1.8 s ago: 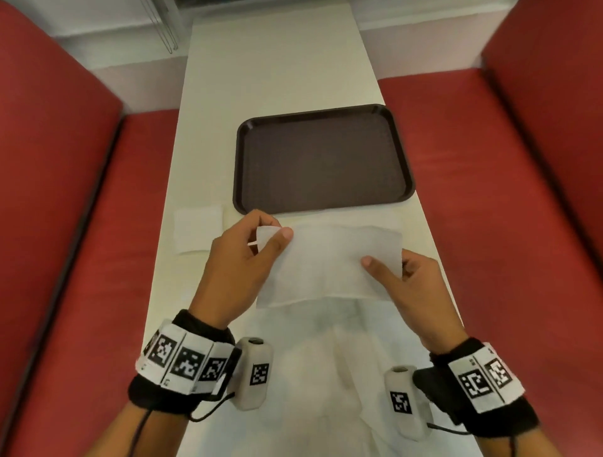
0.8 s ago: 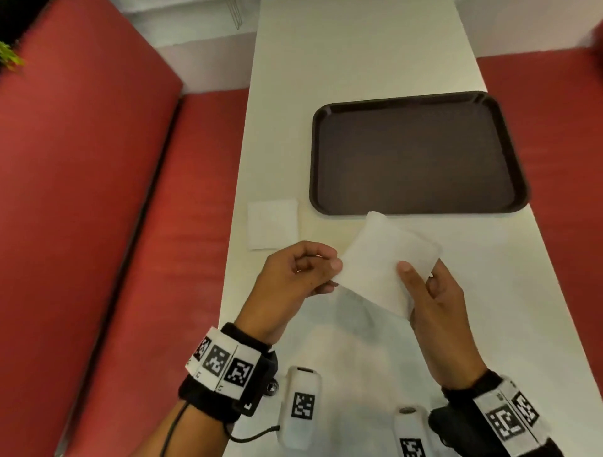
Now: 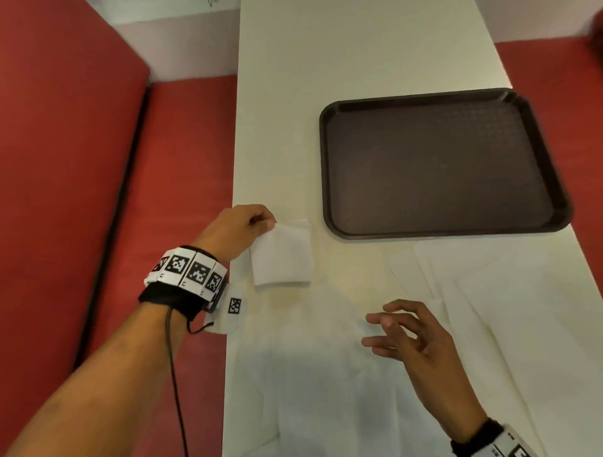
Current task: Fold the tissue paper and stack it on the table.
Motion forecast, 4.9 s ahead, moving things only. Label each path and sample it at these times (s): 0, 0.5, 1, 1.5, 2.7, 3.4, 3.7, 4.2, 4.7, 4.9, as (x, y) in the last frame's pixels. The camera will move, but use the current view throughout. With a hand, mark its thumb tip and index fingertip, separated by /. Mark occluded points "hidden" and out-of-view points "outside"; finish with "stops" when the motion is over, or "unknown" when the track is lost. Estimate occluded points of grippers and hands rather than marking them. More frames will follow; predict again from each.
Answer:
white tissue paper: hidden hidden hidden (498, 303) outside (515, 424) (411, 382) (345, 304) (282, 248) (281, 250)
left hand: (269, 218)/(273, 224) (265, 217)/(263, 207) (425, 345)/(434, 344) (455, 365)/(453, 360) outside/(529, 373) (531, 403)/(502, 386) (420, 351)/(413, 354) (326, 293)/(316, 303) (271, 240)/(258, 233) (269, 243)/(240, 221)
right hand: (389, 318)/(386, 311) (415, 324)/(417, 314) (445, 327)/(443, 309) (520, 328)/(515, 305) outside (568, 419)/(560, 397) (457, 384)/(445, 350) (378, 277)/(371, 267) (412, 286)/(406, 273) (457, 292)/(448, 278)

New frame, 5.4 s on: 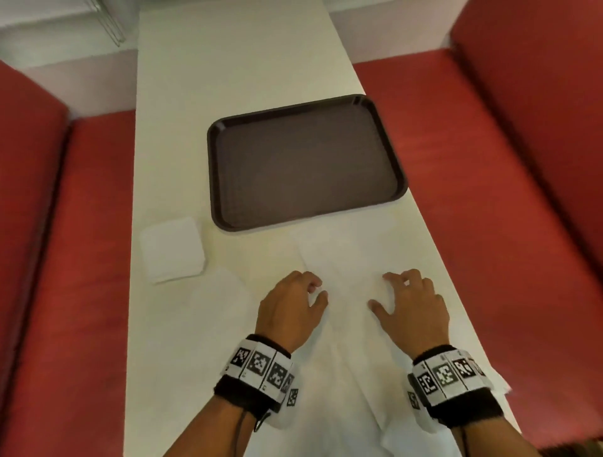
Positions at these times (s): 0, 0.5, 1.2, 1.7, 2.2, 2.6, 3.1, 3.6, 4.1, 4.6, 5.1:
white tissue paper: hidden hidden (385, 270) (407, 263) (325, 273) (245, 288) (177, 242) (173, 248) stops
left hand: (324, 288)/(321, 279) (337, 301)/(335, 282) (370, 286)/(358, 280) (386, 269)/(376, 270) (293, 283)/(306, 270) (201, 267)/(211, 269) (149, 243)/(150, 250) (153, 237)/(132, 249) (333, 268)/(317, 273) (322, 270)/(313, 264) (355, 279)/(343, 254)
right hand: (371, 301)/(387, 276) (383, 280)/(397, 259) (421, 259)/(411, 256) (441, 258)/(440, 249) (360, 269)/(348, 261) (261, 265)/(261, 255) (240, 238)/(244, 224) (314, 241)/(317, 234) (388, 285)/(399, 263) (392, 284)/(399, 262) (398, 260)/(379, 258)

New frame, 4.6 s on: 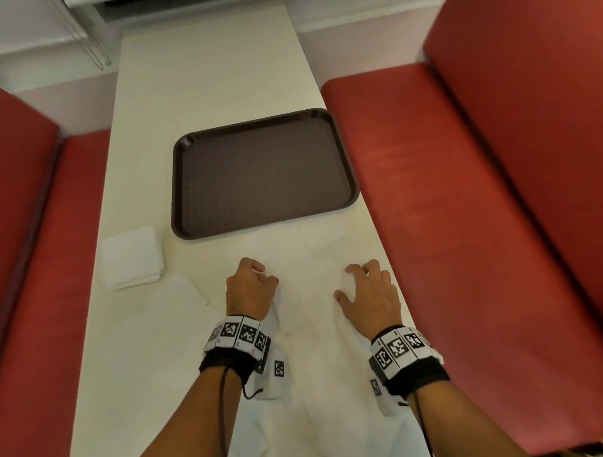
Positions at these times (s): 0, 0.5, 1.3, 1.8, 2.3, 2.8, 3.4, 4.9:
white tissue paper: hidden (300, 286) (278, 289) (187, 299) (123, 255) (134, 258) stops
white tissue paper: hidden hidden hidden hidden hidden hidden (321, 304) (283, 294)
left hand: (271, 276)/(263, 269) (277, 281)/(260, 257) (243, 295)/(254, 277) (138, 288)/(162, 292) (104, 247)/(86, 269) (111, 250)/(97, 257) (296, 300)/(290, 280) (257, 288)/(261, 281)
right hand: (337, 289)/(347, 267) (315, 262)/(308, 262) (315, 283)/(301, 271) (198, 273)/(195, 263) (207, 257)/(208, 249) (295, 257)/(289, 250) (345, 290)/(347, 278) (315, 290)/(314, 279)

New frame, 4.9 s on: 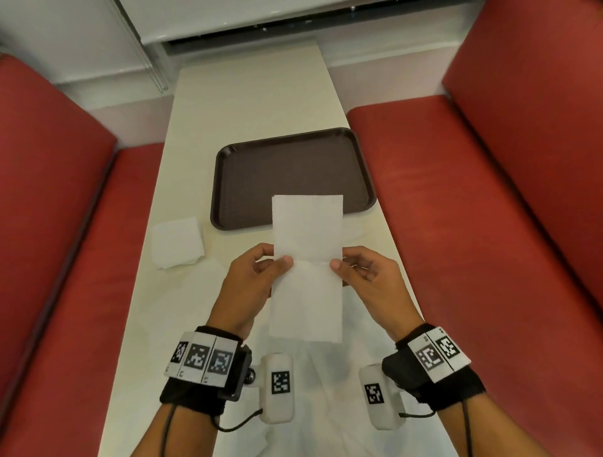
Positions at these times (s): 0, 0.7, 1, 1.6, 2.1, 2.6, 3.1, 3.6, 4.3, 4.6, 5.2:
white tissue paper: (307, 267) (244, 278) (206, 265) (176, 239) stops
left hand: (288, 256)/(290, 253) (199, 247)/(210, 243) (184, 258)/(190, 265) (160, 236)/(150, 235) (263, 238)/(259, 237) (324, 247)/(323, 243) (321, 257)/(314, 254) (312, 253)/(310, 250) (341, 243)/(328, 236) (338, 234)/(335, 234) (305, 207)/(298, 200)
right hand: (335, 263)/(334, 255) (263, 255)/(264, 253) (222, 249)/(226, 234) (271, 245)/(273, 234) (334, 276)/(340, 258) (364, 278)/(362, 263) (360, 288)/(354, 274) (361, 297)/(348, 278) (367, 300)/(356, 282) (367, 296)/(359, 279) (341, 226)/(334, 216)

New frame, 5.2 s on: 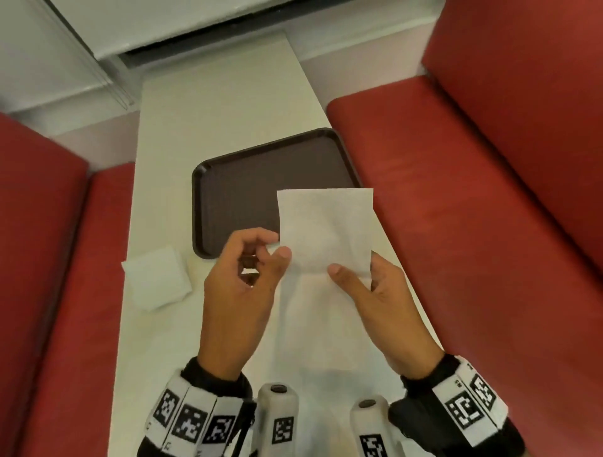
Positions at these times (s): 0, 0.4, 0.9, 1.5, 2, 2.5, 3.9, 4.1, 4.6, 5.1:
white tissue paper: (324, 271) (268, 292) (184, 319) (160, 272) stops
white tissue paper: hidden hidden hidden hidden hidden (273, 270) (284, 327) (287, 319) (281, 314) (310, 340)
left hand: (289, 249)/(281, 239) (222, 295)/(229, 280) (136, 299)/(155, 302) (141, 271)/(131, 280) (243, 265)/(233, 265) (262, 266)/(256, 262) (251, 362)/(240, 312) (236, 340)/(225, 292) (226, 318)/(230, 305) (297, 343)/(292, 304)
right hand: (334, 263)/(324, 251) (295, 281)/(281, 260) (190, 288)/(190, 278) (260, 281)/(260, 267) (318, 301)/(312, 290) (354, 315)/(347, 307) (325, 298)/(334, 264) (332, 303)/(345, 259) (326, 320)/(327, 310) (328, 310)/(314, 286)

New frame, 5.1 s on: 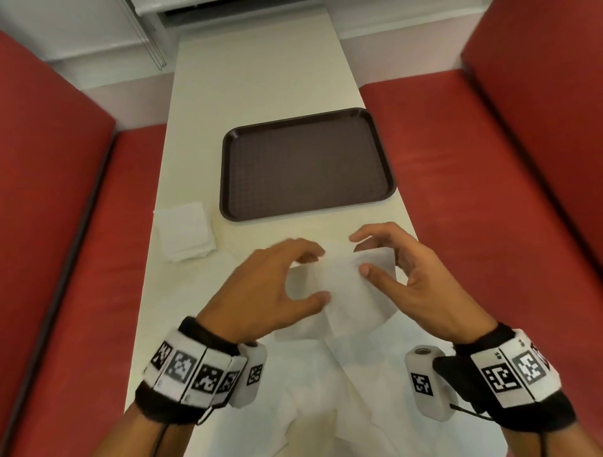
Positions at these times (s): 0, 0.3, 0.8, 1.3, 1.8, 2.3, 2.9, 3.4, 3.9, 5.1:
white tissue paper: (339, 294) (347, 278) (310, 296) (244, 279) (203, 253) (193, 234) (183, 221) (184, 228) stops
white tissue paper: hidden hidden hidden hidden hidden hidden hidden hidden (364, 287) (325, 295)
left hand: (329, 293)/(326, 260) (324, 273)/(320, 259) (302, 282)/(293, 253) (224, 267)/(226, 271) (175, 242)/(193, 248) (171, 227)/(183, 217) (161, 225)/(153, 222) (162, 222)/(153, 219) (366, 304)/(358, 282) (317, 252)/(315, 237)
right hand: (362, 266)/(352, 242) (381, 240)/(405, 186) (325, 289)/(316, 275) (256, 254)/(239, 243) (204, 219)/(191, 215) (187, 211)/(196, 201) (225, 213)/(235, 203) (314, 259)/(319, 249) (408, 301)/(412, 290) (357, 311)/(357, 315)

